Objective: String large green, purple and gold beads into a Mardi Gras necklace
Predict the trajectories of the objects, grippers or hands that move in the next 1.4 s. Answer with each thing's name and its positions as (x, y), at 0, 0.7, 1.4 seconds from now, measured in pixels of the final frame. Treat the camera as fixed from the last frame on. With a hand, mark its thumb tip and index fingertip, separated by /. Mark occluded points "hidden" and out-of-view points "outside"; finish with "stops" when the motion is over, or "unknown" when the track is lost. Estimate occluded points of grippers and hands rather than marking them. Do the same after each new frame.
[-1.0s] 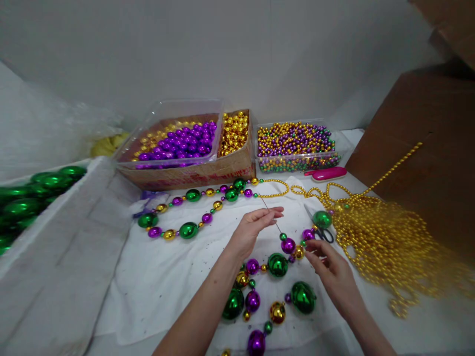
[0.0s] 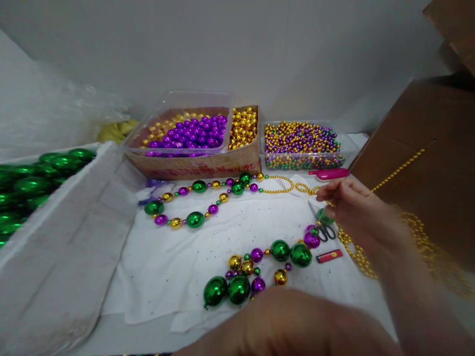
green, purple and gold bead strand: (263, 269) (274, 271) (282, 268)
left hand: (310, 298)/(325, 279) (306, 210)/(307, 213) (293, 230)/(292, 236)
right hand: (337, 185)/(330, 189) (306, 197)/(299, 201) (323, 204)/(321, 213)

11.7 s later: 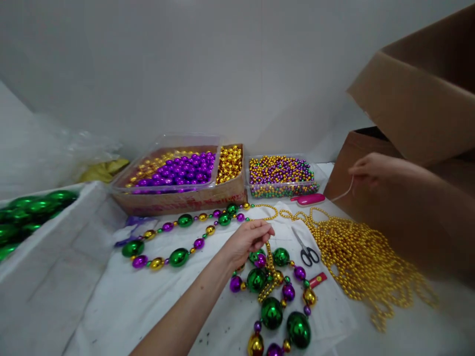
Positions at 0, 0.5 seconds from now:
right hand: (346, 165)/(354, 172) (271, 234)/(274, 234)

